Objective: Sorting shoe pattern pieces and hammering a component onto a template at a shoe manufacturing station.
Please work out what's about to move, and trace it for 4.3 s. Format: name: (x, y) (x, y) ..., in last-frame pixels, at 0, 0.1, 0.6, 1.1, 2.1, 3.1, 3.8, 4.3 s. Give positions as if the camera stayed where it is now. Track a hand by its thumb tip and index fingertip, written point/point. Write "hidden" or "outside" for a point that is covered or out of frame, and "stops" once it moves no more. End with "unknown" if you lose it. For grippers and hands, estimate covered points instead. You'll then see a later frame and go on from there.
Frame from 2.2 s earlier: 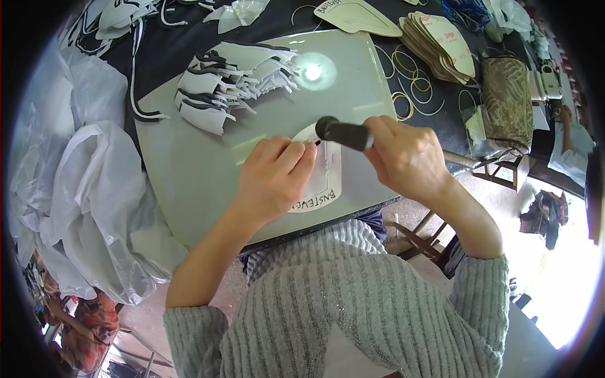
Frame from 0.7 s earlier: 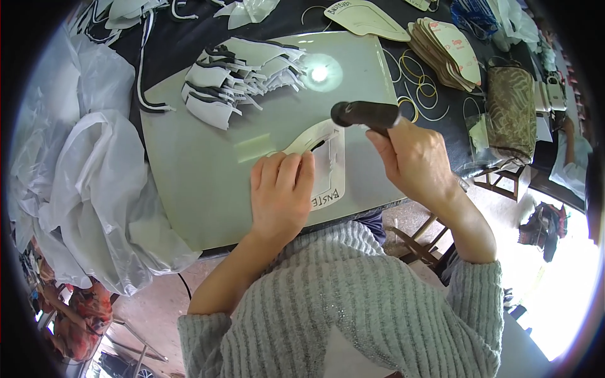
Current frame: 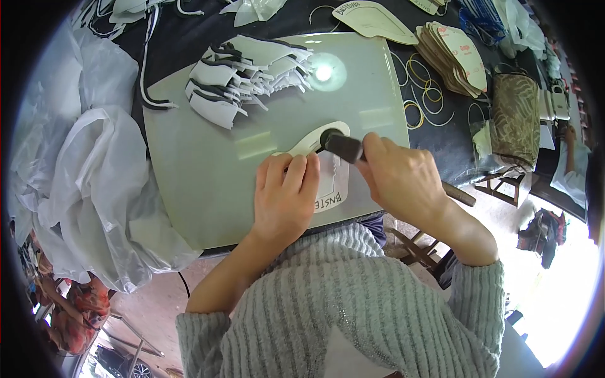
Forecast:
hammer with wooden handle: (369, 157) (367, 163) (371, 153) (367, 157) (364, 167) (360, 171) (367, 174) (358, 178)
white shoe piece with black trim: (325, 173) (327, 177) (325, 173) (325, 174) (323, 180) (319, 185) (327, 183) (326, 189)
left hand: (308, 179)/(313, 157) (309, 178)/(312, 156) (303, 182)/(308, 165) (305, 182)/(307, 164) (302, 188)/(306, 170) (295, 186)/(300, 177) (297, 190)/(304, 177) (296, 189)/(303, 181)
right hand: (355, 161)/(379, 160) (351, 168)/(375, 165) (357, 162)/(381, 161) (350, 169)/(373, 164) (350, 171)/(373, 168) (339, 180)/(364, 174) (353, 178)/(375, 174) (346, 186)/(367, 180)

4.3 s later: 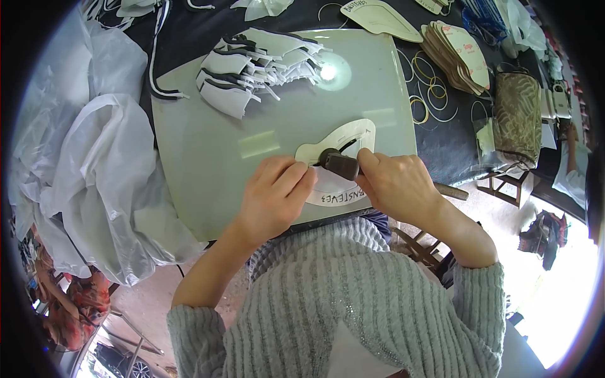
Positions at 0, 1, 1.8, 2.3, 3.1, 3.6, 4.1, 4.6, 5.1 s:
hammer with wooden handle: (365, 170) (351, 176) (364, 169) (397, 131) (347, 166) (424, 126) (418, 115) (455, 85) (348, 100)
cream cardboard template with lettering: (337, 168) (332, 163) (330, 164) (331, 159) (329, 155) (318, 218) (225, 183) stops
white shoe piece with black trim: (334, 180) (330, 171) (329, 173) (330, 162) (331, 155) (318, 220) (224, 186) stops
white shoe piece with black trim: (224, 100) (224, 100) (224, 100) (224, 100) (224, 100) (224, 100) (224, 100) (218, 91) (186, 106)
left hand: (304, 181)/(311, 173) (300, 178)/(304, 169) (301, 156)/(296, 138) (298, 152)/(292, 137) (291, 146)/(291, 124) (292, 232)/(308, 206) (215, 149)/(186, 101) (245, 98)/(201, 68) (179, 80)/(191, 79)
right hand: (353, 178)/(374, 172) (338, 179)/(361, 177) (350, 171)/(372, 168) (371, 145)/(394, 147) (333, 173)/(354, 167) (419, 115)/(409, 136) (410, 117)/(416, 122) (441, 69)/(438, 77) (320, 127)/(337, 124)

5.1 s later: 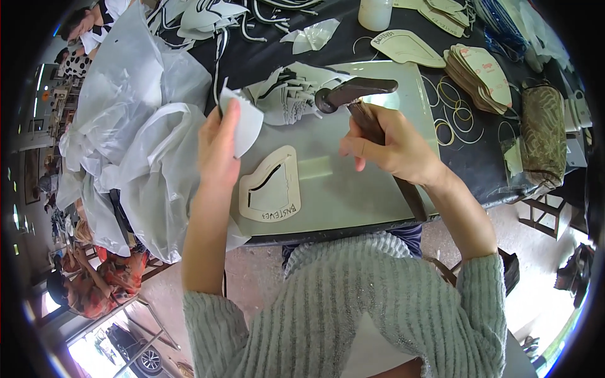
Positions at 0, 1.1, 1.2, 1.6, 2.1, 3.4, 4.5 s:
hammer with wooden handle: (369, 123) (385, 151) (398, 147) (407, 145) (407, 142) (438, 154) (420, 140)
cream cardboard template with lettering: (270, 188) (326, 181) (332, 175) (340, 161) (346, 162) (380, 172) (373, 194)
white shoe piece with black trim: (269, 191) (326, 186) (334, 181) (342, 168) (343, 168) (238, 193) (253, 177)
white shoe piece with black trim: (243, 123) (324, 123) (324, 123) (324, 123) (324, 123) (324, 123) (374, 150)
left hand: (238, 103)/(248, 102) (314, 167)/(296, 118) (294, 152)/(272, 110) (342, 146)/(326, 137) (348, 119)/(328, 133) (201, 130)/(203, 130) (362, 158)/(355, 125)
right hand: (346, 145)/(361, 143) (354, 171)/(370, 156) (366, 166)/(383, 151) (365, 163)/(389, 151) (364, 165)/(386, 148) (412, 158)/(426, 155) (387, 157)/(408, 142)

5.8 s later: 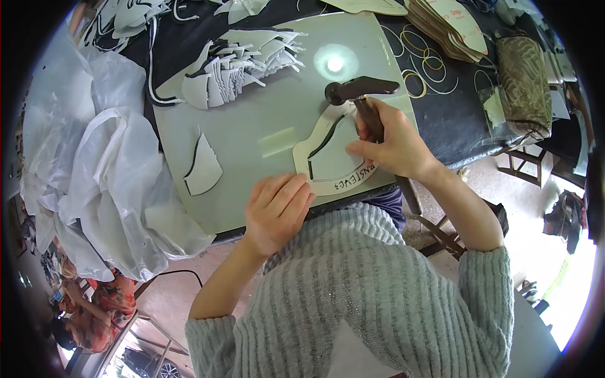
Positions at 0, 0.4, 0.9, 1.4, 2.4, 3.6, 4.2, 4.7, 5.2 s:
hammer with wooden handle: (370, 117) (372, 115) (364, 118) (359, 125) (377, 176) (385, 135) (387, 128) (388, 124) (384, 129)
white shoe piece with black trim: (335, 155) (336, 155) (336, 157) (335, 160) (341, 142) (347, 156) stops
left hand: (308, 194)/(306, 187) (308, 194)/(308, 187) (309, 194)/(316, 178) (305, 197)/(319, 177) (330, 189)/(337, 172) (335, 147)/(333, 132) (333, 147)/(339, 134) (332, 147)/(341, 133) (326, 153)/(331, 137)
right hand: (351, 148)/(365, 132) (355, 147)/(368, 130) (355, 148)/(361, 131) (353, 147)/(359, 132) (380, 180)/(357, 148) (376, 145)/(396, 142) (379, 136)/(401, 133) (377, 128)/(398, 125) (375, 139)/(395, 130)

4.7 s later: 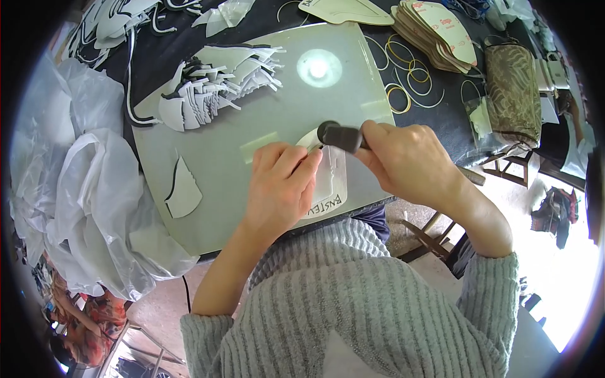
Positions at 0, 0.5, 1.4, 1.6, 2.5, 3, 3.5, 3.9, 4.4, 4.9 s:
hammer with wooden handle: (368, 145) (364, 149) (372, 139) (363, 158) (358, 161) (362, 160) (368, 162) (359, 160) (354, 168) (351, 179)
white shoe piece with black trim: (323, 176) (321, 177) (322, 177) (322, 178) (322, 180) (320, 180) (322, 180) (319, 181) (318, 185) (319, 190)
left hand: (310, 168)/(320, 155) (305, 174)/(309, 159) (307, 173)/(313, 161) (306, 172)/(314, 161) (305, 187)/(307, 166) (302, 182)/(307, 169) (304, 180)/(308, 172) (300, 186)/(306, 175) (301, 184)/(305, 174) (296, 200)/(299, 181)
right hand: (357, 150)/(379, 146) (355, 160)/(376, 149) (352, 161)/(375, 156) (351, 165)/(375, 159) (345, 172)/(370, 164) (348, 170)/(371, 164) (340, 177)/(365, 170) (345, 172)/(369, 167) (338, 181)/(362, 170) (340, 183)/(364, 175)

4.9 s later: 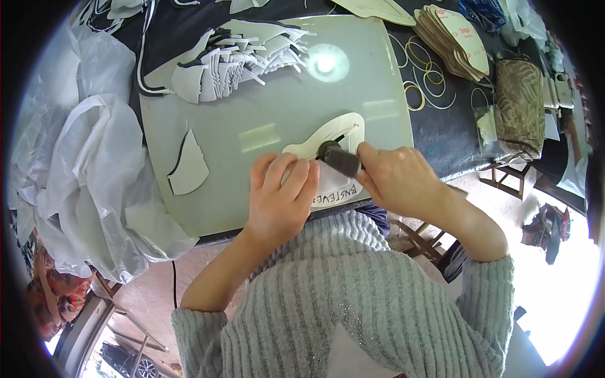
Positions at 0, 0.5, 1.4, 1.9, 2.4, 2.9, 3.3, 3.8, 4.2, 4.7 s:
hammer with wooden handle: (364, 166) (364, 165) (362, 162) (365, 166) (362, 170) (359, 174) (346, 180) (335, 171) (375, 131) (379, 151)
white shoe piece with black trim: (330, 176) (329, 179) (324, 176) (326, 179) (326, 182) (319, 185) (327, 171) (323, 176) stops
left hand: (306, 184)/(311, 165) (304, 180)/(313, 167) (300, 185)/(310, 170) (300, 186)/(314, 167) (303, 184)/(310, 172) (300, 188)/(300, 174) (295, 190)/(295, 180) (298, 188)/(287, 185) (293, 182)/(288, 181) (295, 175)/(288, 174)
right hand: (353, 169)/(377, 164) (352, 171)/(375, 165) (352, 169)/(376, 158) (354, 175)/(378, 165) (351, 179)/(376, 167) (347, 185)/(370, 170) (334, 192)/(357, 178) (324, 184)/(351, 170) (354, 148)/(374, 149) (370, 156)/(387, 156)

